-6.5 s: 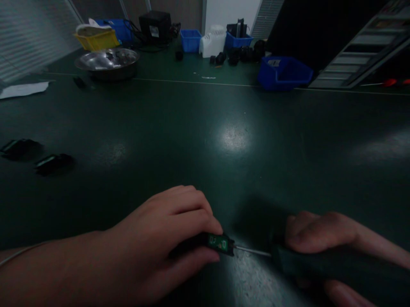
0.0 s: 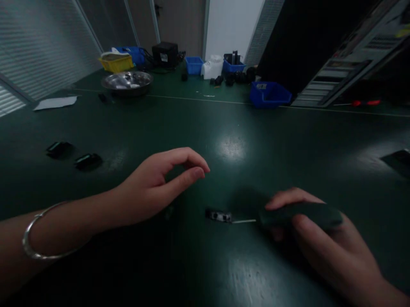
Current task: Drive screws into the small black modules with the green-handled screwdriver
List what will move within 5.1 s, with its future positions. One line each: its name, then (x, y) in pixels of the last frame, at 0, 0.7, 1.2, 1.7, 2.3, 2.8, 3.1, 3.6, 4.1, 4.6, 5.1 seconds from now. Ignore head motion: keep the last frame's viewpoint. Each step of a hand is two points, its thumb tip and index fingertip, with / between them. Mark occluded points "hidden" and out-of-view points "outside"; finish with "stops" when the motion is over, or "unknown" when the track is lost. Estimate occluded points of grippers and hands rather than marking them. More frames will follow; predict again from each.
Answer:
green-handled screwdriver: (288, 217) (257, 242) (182, 216) (186, 209) (267, 232) (265, 234) (263, 234) stops
small black module: (219, 216) (219, 216) (219, 216) (219, 216) (219, 216) (141, 189) (141, 189) (140, 188) (135, 190) (131, 181) (129, 175)
tiny green circuit board: (169, 213) (161, 223) (124, 216) (105, 179) (133, 182) (141, 188) (140, 189) (141, 187) (135, 188) (132, 178) (129, 172)
left hand: (202, 175)/(208, 178) (159, 232)/(169, 221) (142, 221)/(145, 204) (118, 184)/(116, 176) (137, 190)/(135, 180) (148, 193)/(135, 189) (144, 196)/(147, 181) (141, 196)/(147, 181) (130, 193)/(142, 182) (119, 187)/(133, 182) (117, 182)/(131, 176)
right hand: (291, 217)/(271, 211) (248, 248)/(236, 229) (170, 223)/(169, 206) (175, 217)/(173, 201) (248, 233)/(240, 223) (246, 235)/(238, 224) (246, 238)/(237, 227) stops

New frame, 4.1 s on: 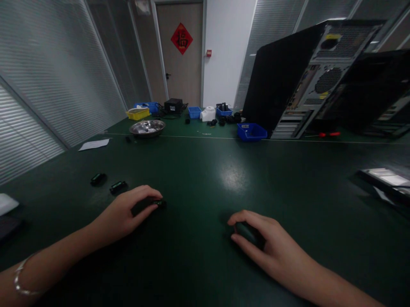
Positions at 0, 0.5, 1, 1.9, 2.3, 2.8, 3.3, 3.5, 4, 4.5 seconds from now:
small black module: (158, 204) (155, 198) (153, 194) (152, 200) (152, 200) (151, 201) (149, 204) (150, 206) (150, 206) (147, 205)
tiny green circuit board: (158, 202) (155, 196) (153, 192) (152, 198) (152, 199) (151, 200) (148, 202) stops
left hand: (154, 206)/(162, 199) (146, 203)/(155, 200) (144, 200)/(153, 196) (150, 208)/(156, 191) (144, 202)/(156, 192) (146, 206)/(154, 195) (148, 213)/(154, 199) (145, 204)/(150, 197) (145, 209)/(152, 204) (144, 214)/(152, 197)

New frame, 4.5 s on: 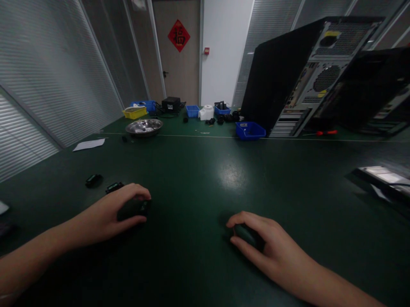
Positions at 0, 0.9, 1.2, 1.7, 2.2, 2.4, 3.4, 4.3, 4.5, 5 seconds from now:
green-handled screwdriver: (245, 235) (245, 233) (266, 257) (253, 243) (241, 230) (236, 222) (232, 226) (229, 228) stops
small black module: (143, 207) (111, 179) (142, 172) (142, 172) (142, 172) (142, 172) (131, 167) (125, 166) stops
tiny green circuit board: (144, 205) hidden hidden (165, 180) (165, 180) (165, 180) (165, 180) (157, 172) (140, 155) (120, 160)
small black module: (94, 181) (94, 181) (99, 177) (163, 215) (198, 227) stops
left hand: (141, 216)/(149, 198) (108, 173)/(100, 166) (105, 177)/(100, 180) (160, 221)/(164, 215) (194, 235)/(202, 226) (191, 233)/(199, 228) (134, 165)/(134, 164) (155, 171)/(159, 171) (138, 155)/(140, 154) (119, 157)/(117, 159)
right hand: (235, 241)/(228, 232) (234, 238)/(227, 225) (244, 219)/(234, 211) (247, 212)/(239, 210) (241, 219)/(238, 215) (239, 221)/(241, 218) (235, 226)/(236, 227) stops

